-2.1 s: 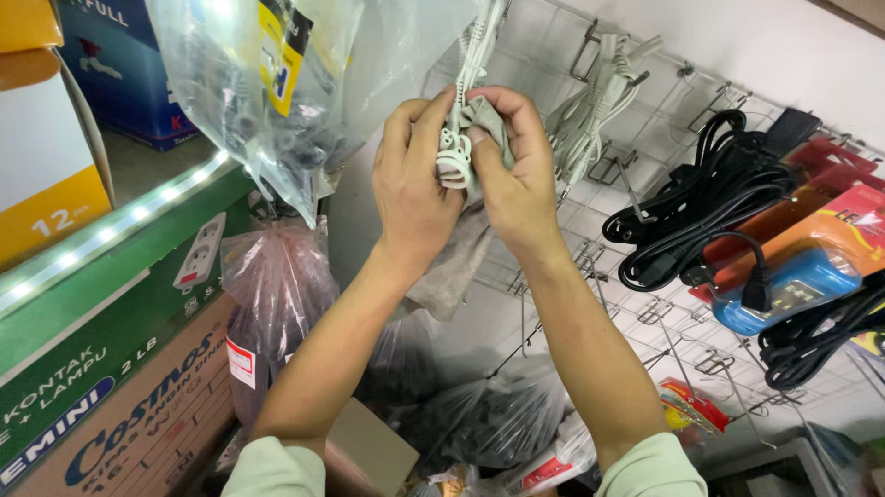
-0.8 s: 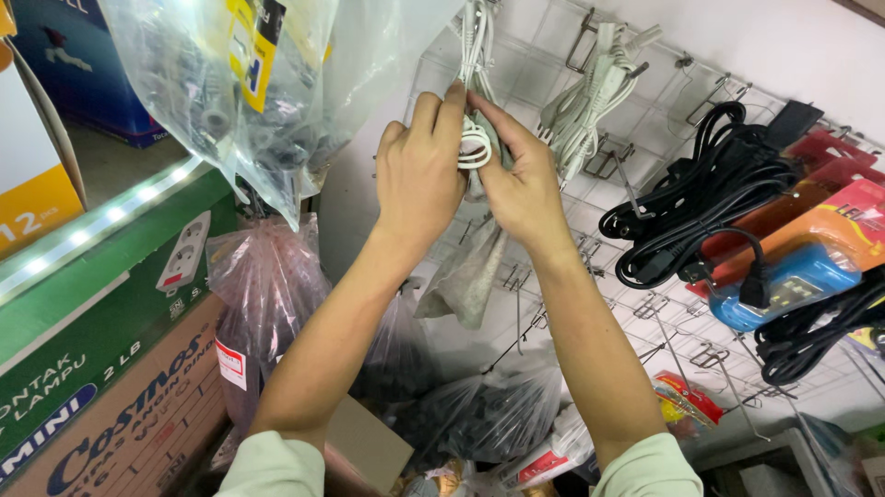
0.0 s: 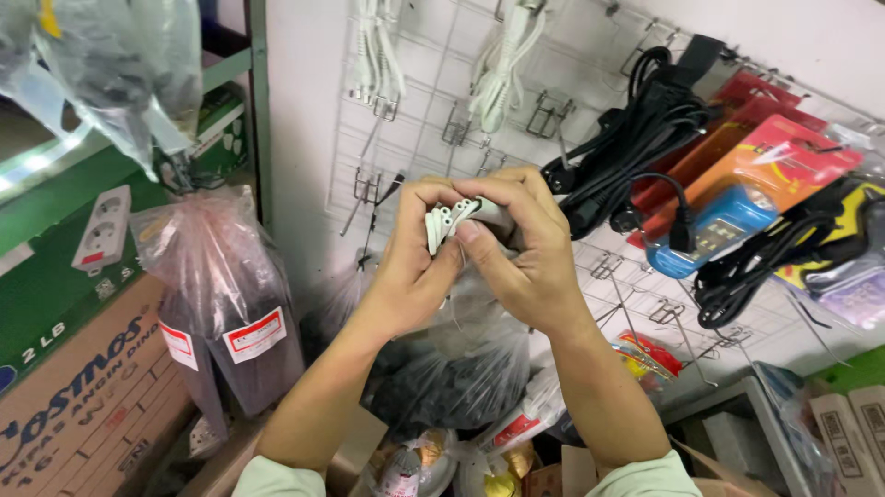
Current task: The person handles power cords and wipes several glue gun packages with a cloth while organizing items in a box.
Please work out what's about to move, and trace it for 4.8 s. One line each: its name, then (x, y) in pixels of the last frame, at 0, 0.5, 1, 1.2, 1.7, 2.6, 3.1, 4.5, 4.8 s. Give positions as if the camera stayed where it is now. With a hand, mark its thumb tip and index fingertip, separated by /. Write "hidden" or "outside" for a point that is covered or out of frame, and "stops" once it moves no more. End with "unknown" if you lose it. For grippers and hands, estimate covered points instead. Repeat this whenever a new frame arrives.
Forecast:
grey wiping cloth: (484, 221) (605, 368) (652, 448) (637, 440) (646, 454) (585, 477) (578, 476) (583, 441) (612, 464)
bundled white power cord: (466, 211) (592, 321) (597, 426) (597, 430) (602, 445) (588, 403) (564, 408) (550, 437) (556, 414)
bundled white power cord: (438, 228) (535, 330) (553, 414) (561, 429) (514, 446) (528, 429) (514, 432) (523, 439) (524, 436)
left hand: (455, 242)/(456, 201) (579, 340)/(591, 300) (600, 418)/(611, 394) (606, 436)/(625, 407) (559, 454)/(587, 420) (555, 440)/(558, 417) (556, 434)/(554, 425) (554, 437)/(540, 427) (555, 434)/(536, 427)
right hand: (464, 226)/(463, 186) (629, 300)/(628, 284) (675, 409)/(677, 393) (673, 386)/(673, 375) (713, 388)/(716, 386) (602, 419)/(626, 377) (622, 402)/(631, 383) (581, 441)/(576, 402) (643, 413)/(665, 393)

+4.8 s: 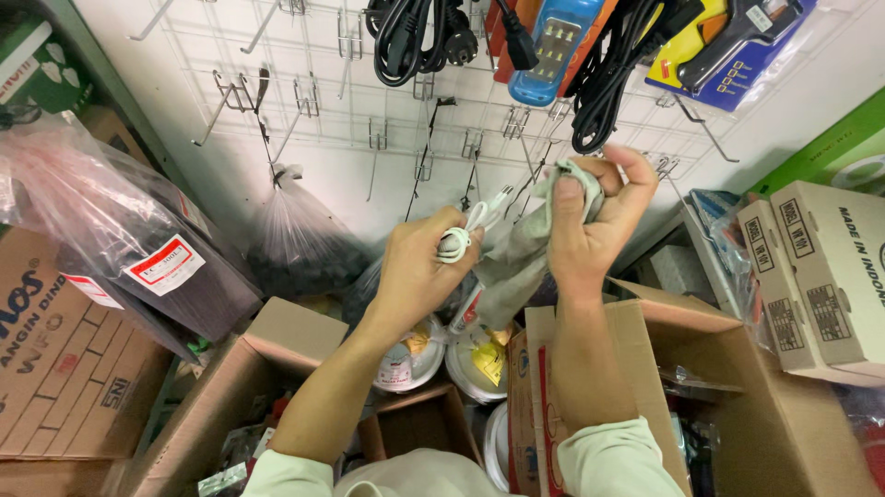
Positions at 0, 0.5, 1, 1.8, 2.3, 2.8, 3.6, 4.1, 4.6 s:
grey wiping cloth: (532, 242) (486, 286) (500, 263) (510, 249) (492, 273) (490, 281) (509, 284) (511, 287) (514, 277)
bundled white power cord: (480, 217) (477, 211) (478, 222) (479, 219) (480, 228) (469, 227) (476, 232) (487, 241) (484, 235)
bundled white power cord: (452, 244) (453, 246) (453, 252) (440, 251) (452, 250) (450, 250) (460, 258) (478, 269) (462, 266)
left hand: (481, 236)/(463, 234) (475, 242)/(460, 232) (479, 240)/(461, 242) (473, 240)/(457, 252) (487, 242)/(490, 248) (478, 245)/(472, 243) (486, 244)/(476, 239) (485, 267)/(469, 256) (484, 253)/(460, 258)
right hand: (557, 184)/(577, 158) (479, 219)/(481, 207) (498, 197)/(507, 190) (534, 187)/(541, 173) (511, 204)/(505, 191) (489, 219)/(488, 204) (503, 216)/(502, 206) (500, 218)/(500, 213) (521, 217)/(524, 204)

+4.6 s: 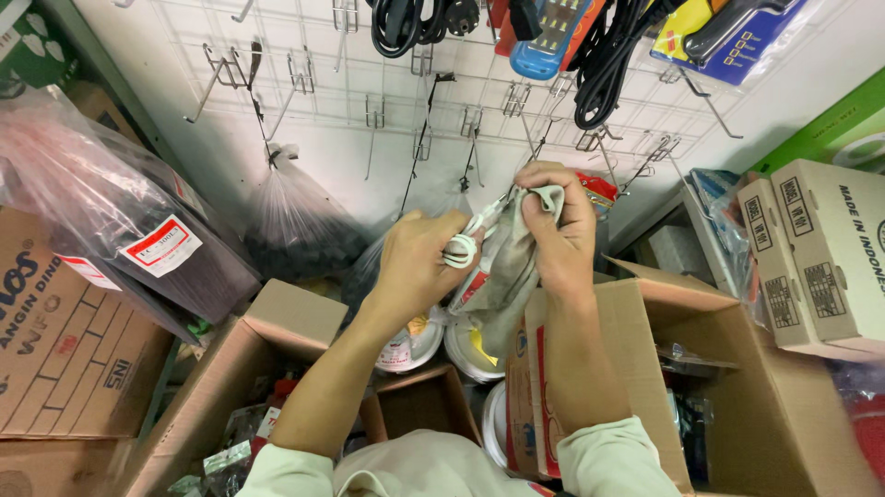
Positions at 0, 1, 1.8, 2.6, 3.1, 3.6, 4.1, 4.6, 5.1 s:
grey wiping cloth: (514, 262) (507, 266) (508, 276) (504, 266) (475, 278) (525, 268) (469, 272) (377, 89) outside
bundled white power cord: (484, 220) (478, 227) (474, 234) (467, 221) (461, 220) (507, 230) (438, 175) outside outside
bundled white power cord: (460, 251) (449, 250) (440, 256) (437, 252) (393, 206) (454, 258) (407, 241) (310, 62) outside
left hand: (483, 238)/(459, 243) (478, 241)/(472, 245) (473, 247)/(471, 249) (468, 233)/(466, 231) (429, 189)/(443, 196) (494, 258)/(497, 239) (436, 214)/(443, 201) (333, 13)/outside outside
right hand: (522, 200)/(525, 187) (507, 229)/(508, 195) (520, 225)/(520, 198) (541, 205)/(541, 192) (475, 243)/(484, 206) (532, 219)/(532, 205) (460, 220)/(464, 182) (364, 83)/(349, 1) outside

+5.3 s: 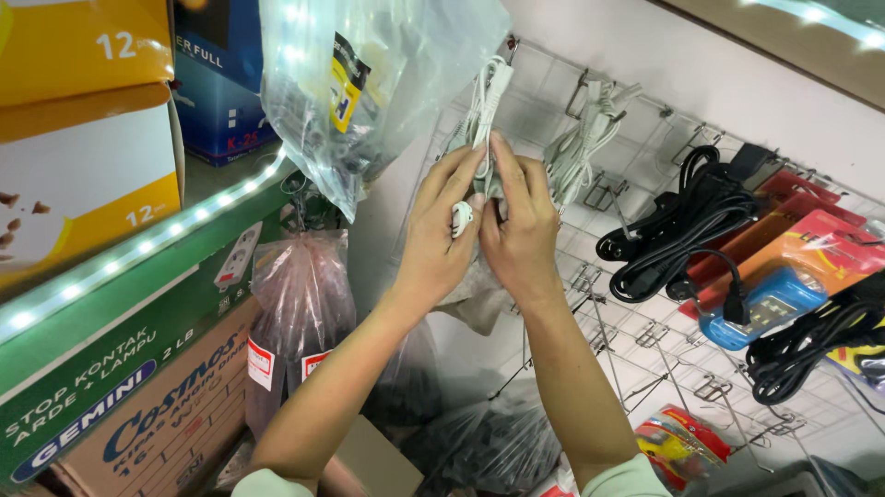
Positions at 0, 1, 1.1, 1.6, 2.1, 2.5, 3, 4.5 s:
grey wiping cloth: (477, 290) (477, 301) (481, 315) (563, 448) outside outside outside outside
bundled white power cord: (484, 117) (450, 126) (450, 126) (450, 126) hidden hidden hidden hidden
bundled white power cord: (460, 218) (437, 269) (445, 265) (520, 356) (606, 492) outside (623, 495) outside
left hand: (480, 199)/(480, 148) (464, 254)/(467, 235) (471, 276)/(459, 251) (518, 366)/(534, 328) (590, 473)/(619, 462) outside/(634, 487) (615, 482)/(612, 469) outside
right hand: (491, 196)/(499, 136) (507, 236)/(505, 219) (522, 263)/(512, 244) (592, 399)/(619, 381) (639, 486)/(668, 479) outside outside outside

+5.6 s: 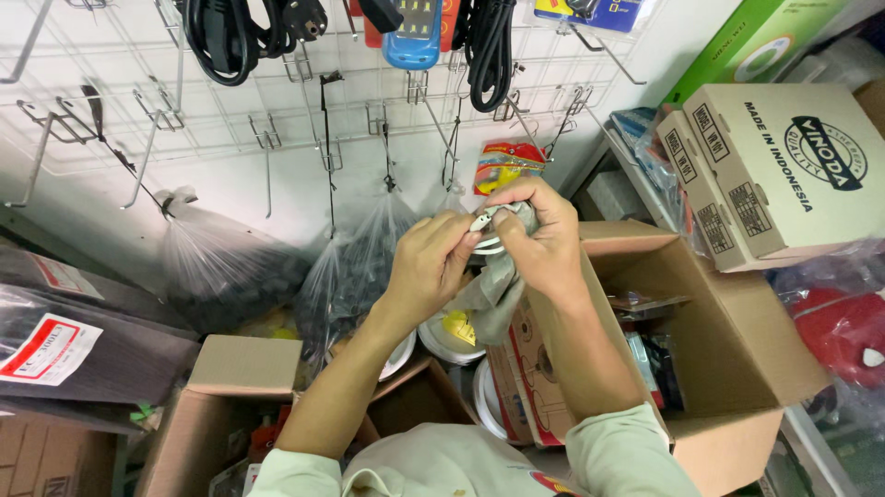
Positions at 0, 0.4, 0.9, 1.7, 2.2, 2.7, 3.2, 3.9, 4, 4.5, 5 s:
grey wiping cloth: (501, 269) (502, 275) (500, 271) (501, 265) (505, 275) (507, 269) (502, 265) (508, 272) (504, 277) (487, 289) (479, 292)
bundled white power cord: (481, 235) (474, 236) (467, 231) (480, 234) (477, 236) (474, 245) stops
left hand: (479, 234)/(475, 222) (474, 233)/(468, 221) (467, 249)/(473, 218) (483, 236)/(473, 234) (471, 226)/(469, 235) (464, 231)/(473, 253) (459, 233)/(469, 254) (464, 238)/(483, 248) stops
right hand: (501, 213)/(496, 204) (489, 226)/(488, 214) (496, 213)/(496, 208) (494, 203)/(500, 194) (498, 203)/(505, 195) (503, 206)/(512, 196) (499, 205)/(504, 196) (501, 220)/(499, 209) (490, 235)/(485, 218) (483, 233)/(486, 222) (479, 230)/(480, 222)

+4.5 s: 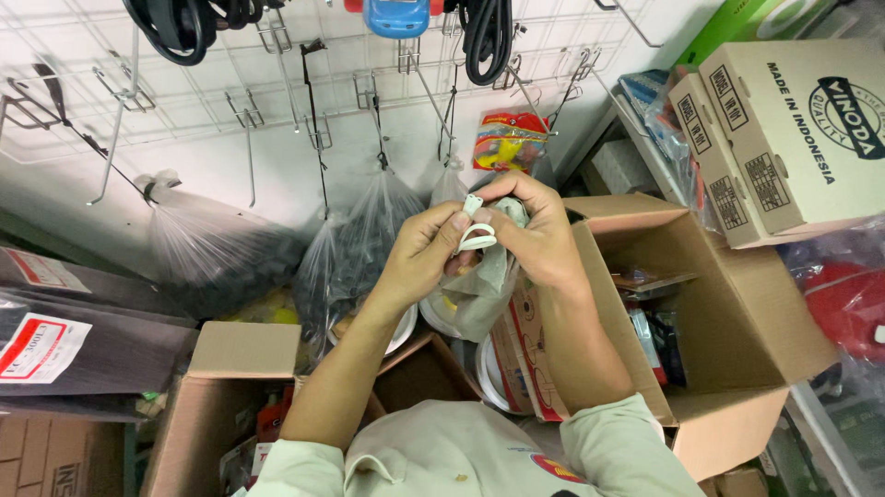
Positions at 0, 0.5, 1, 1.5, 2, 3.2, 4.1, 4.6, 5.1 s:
grey wiping cloth: (487, 273) (479, 277) (476, 277) (485, 275) (487, 277) (467, 251) (479, 272) (489, 244) (478, 281)
bundled white power cord: (474, 231) (471, 231) (472, 232) (464, 236) (471, 230) (436, 180) (465, 201) (442, 201) (465, 220)
left hand: (462, 216)/(487, 225) (460, 217)/(481, 228) (460, 217)/(477, 234) (454, 216)/(477, 236) (460, 213)/(474, 232) (438, 182)/(440, 175) (463, 204)/(475, 194) (456, 208)/(454, 196) (469, 229)/(472, 208)
right hand: (481, 215)/(483, 203) (476, 211)/(478, 203) (475, 210)/(479, 204) (485, 207)/(478, 206) (494, 191)/(485, 188) (452, 237)/(461, 204) (524, 203)/(518, 196) (470, 221)/(479, 206) (484, 223)/(485, 215)

